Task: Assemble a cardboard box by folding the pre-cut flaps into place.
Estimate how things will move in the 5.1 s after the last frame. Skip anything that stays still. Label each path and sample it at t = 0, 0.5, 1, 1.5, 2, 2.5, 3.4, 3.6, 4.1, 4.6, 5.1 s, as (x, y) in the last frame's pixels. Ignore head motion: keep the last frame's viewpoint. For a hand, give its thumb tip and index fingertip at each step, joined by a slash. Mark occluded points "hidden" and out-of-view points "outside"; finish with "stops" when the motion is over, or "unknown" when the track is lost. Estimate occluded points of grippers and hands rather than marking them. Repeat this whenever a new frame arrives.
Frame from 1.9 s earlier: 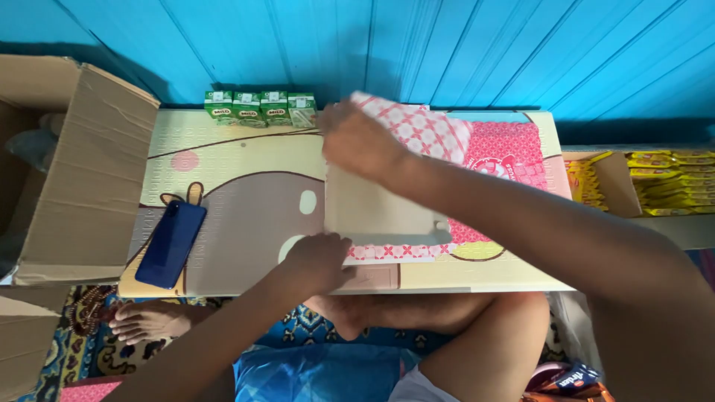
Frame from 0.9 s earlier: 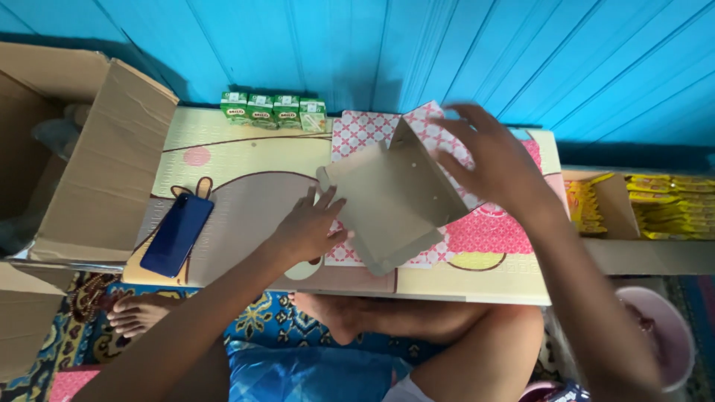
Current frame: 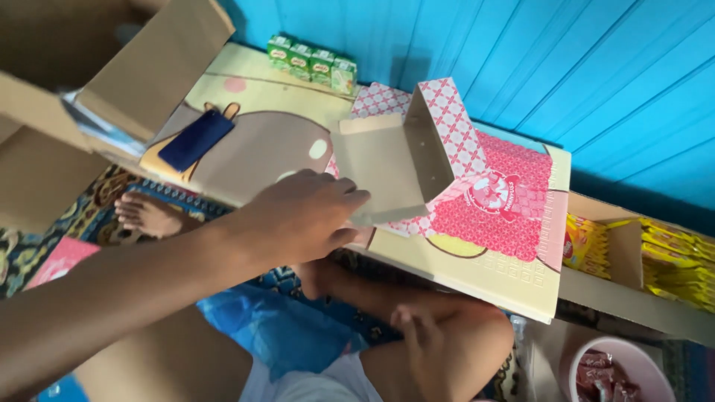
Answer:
pink floral patterned cardboard box: (408, 156) (408, 156) (408, 156) (412, 152) (417, 153) (416, 154) (411, 153) (412, 151) (415, 151) (416, 148) (420, 146)
left hand: (352, 237)/(352, 209) (339, 233)/(334, 215) (344, 207)/(350, 199) (345, 230)/(349, 222) (352, 207)/(351, 206) (367, 213)/(358, 211) (361, 206)/(347, 207) (361, 205)/(345, 208) (361, 194)/(350, 202) (361, 190)/(360, 203) (366, 185)/(365, 199)
right hand: (409, 322)/(401, 310) (392, 272)/(383, 269) (383, 229)/(378, 224) (382, 218)/(382, 205) (376, 223)/(379, 213) (359, 212)/(370, 197) (390, 236)/(390, 240) (372, 239)/(371, 239) (370, 219)/(363, 229) (368, 209)/(364, 226) (370, 210)/(367, 221)

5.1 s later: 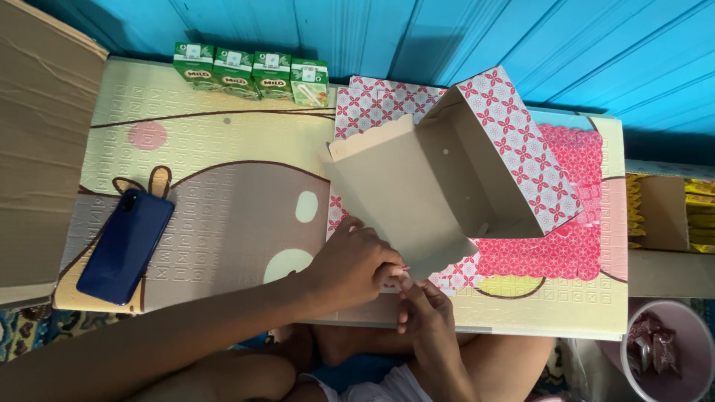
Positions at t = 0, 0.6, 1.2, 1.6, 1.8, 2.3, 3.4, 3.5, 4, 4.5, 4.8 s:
pink floral patterned cardboard box: (447, 175) (444, 176) (445, 175) (444, 175) (445, 176) (443, 175) (438, 184) stops
left hand: (398, 263)/(399, 277) (390, 260)/(388, 281) (388, 260)/(386, 282) (390, 263)/(392, 278) (388, 265)/(390, 281) (386, 266)/(389, 280) (384, 281)/(381, 284) (382, 280)/(383, 285) (384, 285)/(383, 289) (388, 293)/(386, 285) (383, 291)/(386, 283)
right hand: (404, 280)/(404, 295) (402, 278)/(402, 293) (401, 275)/(402, 293) (399, 275)/(402, 293) (398, 277)/(402, 293) (393, 277)/(396, 293) (392, 289)/(388, 299) (394, 288)/(389, 298) (393, 287)/(391, 299) (393, 287)/(392, 293) (392, 288)/(392, 292)

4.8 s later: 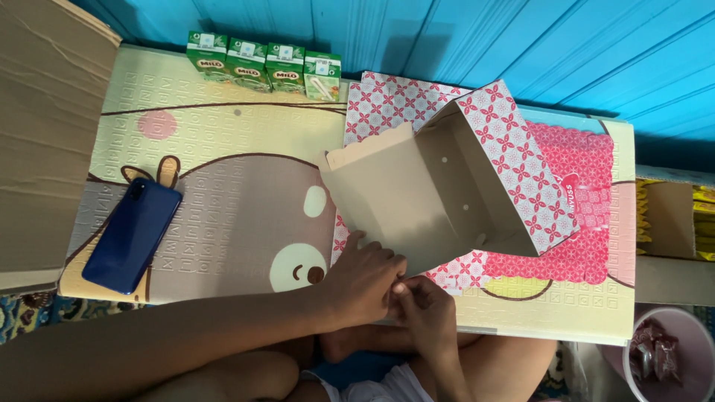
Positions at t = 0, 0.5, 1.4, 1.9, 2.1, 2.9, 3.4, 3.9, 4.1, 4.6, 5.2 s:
pink floral patterned cardboard box: (445, 184) (445, 186) (447, 183) (448, 182) (446, 184) (459, 197) (456, 203) (449, 214) stops
left hand: (389, 290)/(393, 282) (390, 285)/(397, 274) (383, 280)/(376, 295) (382, 274)/(377, 286) (368, 269)/(371, 279) (364, 285)/(371, 293) (353, 290)/(368, 298) (345, 279)/(368, 285) (344, 282)/(363, 288) (338, 278)/(359, 282) (353, 281)/(378, 267)
right hand: (398, 287)/(398, 291) (402, 297)/(403, 283) (420, 287)/(406, 281) (417, 282)/(405, 274) (407, 275)/(401, 271) (402, 288)/(397, 293) (383, 292)/(382, 297) (378, 280)/(374, 291) (379, 282)/(371, 286) (388, 283)/(369, 280) (385, 279)/(384, 284)

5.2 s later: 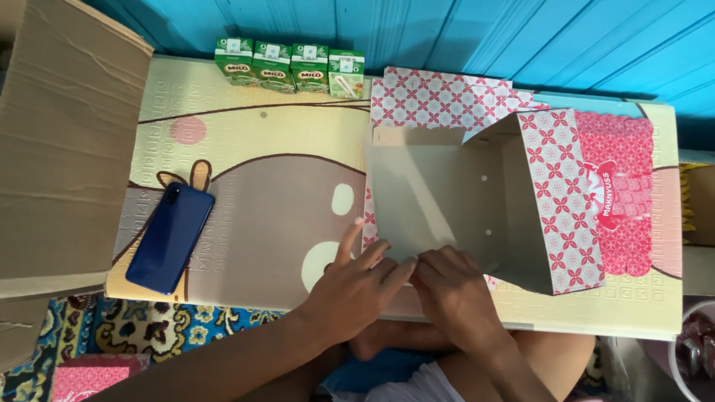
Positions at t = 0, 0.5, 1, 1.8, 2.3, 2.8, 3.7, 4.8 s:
left hand: (384, 275)/(409, 260) (388, 279)/(422, 259) (421, 288)/(411, 286) (412, 276)/(426, 263) (407, 273)/(427, 250) (402, 299)/(407, 282) (454, 285)/(429, 271) (445, 165)/(510, 108)
right hand: (416, 272)/(415, 278) (424, 283)/(414, 277) (434, 316)/(460, 285) (427, 317)/(457, 274) (430, 311)/(455, 270) (419, 327)/(457, 287) (447, 328)/(480, 296) (463, 337)/(464, 318)

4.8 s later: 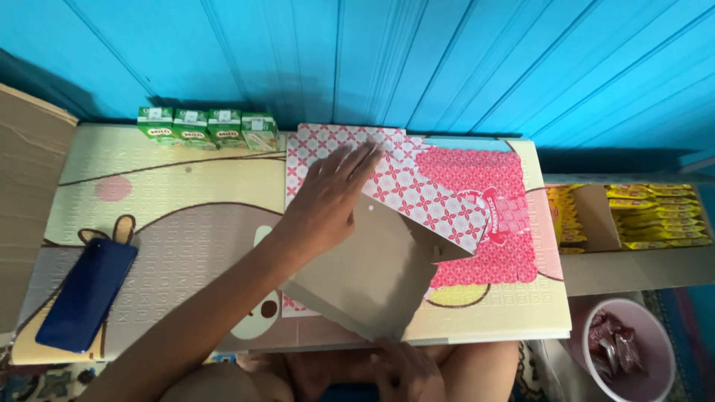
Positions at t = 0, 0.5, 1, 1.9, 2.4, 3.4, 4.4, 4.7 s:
pink floral patterned cardboard box: (374, 240) (385, 227) (339, 234) (313, 232) (308, 231) stops
left hand: (341, 201)/(379, 152) (341, 225)/(347, 164) (294, 283)/(273, 198) (353, 288)/(351, 240) (357, 295)/(352, 300) (369, 300)/(359, 297) (341, 292)/(367, 275) (358, 292)/(367, 285)
right hand: (383, 358)/(381, 339) (452, 286)/(452, 285) (428, 226)/(418, 214) (401, 216)/(402, 192) (404, 294)/(390, 282) (397, 291)/(390, 289) (397, 277)/(395, 274) (395, 270)/(388, 273)

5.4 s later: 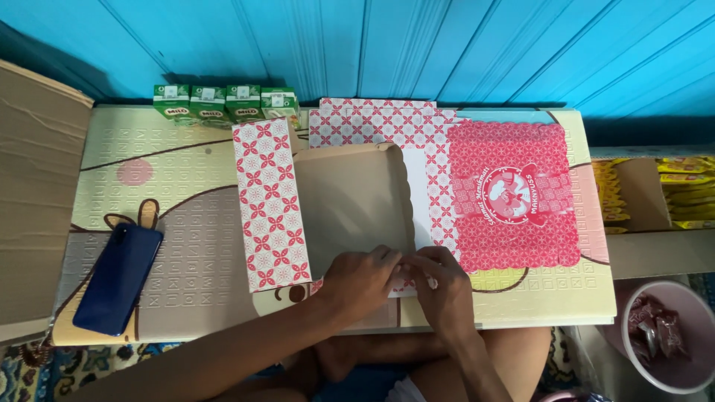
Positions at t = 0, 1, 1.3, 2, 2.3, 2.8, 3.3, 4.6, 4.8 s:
left hand: (399, 267)/(388, 269) (399, 254)/(397, 256) (396, 256)/(395, 257) (393, 254)/(391, 261) (395, 258)/(396, 258) (397, 262)/(407, 256) (398, 266)/(410, 259) (405, 276)/(405, 273) (401, 278)/(397, 278)
right hand: (416, 267)/(406, 257) (399, 276)/(399, 277) (403, 262)/(397, 273) (407, 257)/(400, 275) (408, 259)/(403, 277) (408, 261)/(406, 276) (410, 268)/(406, 277) (413, 278)/(426, 259) (419, 275)/(412, 261)

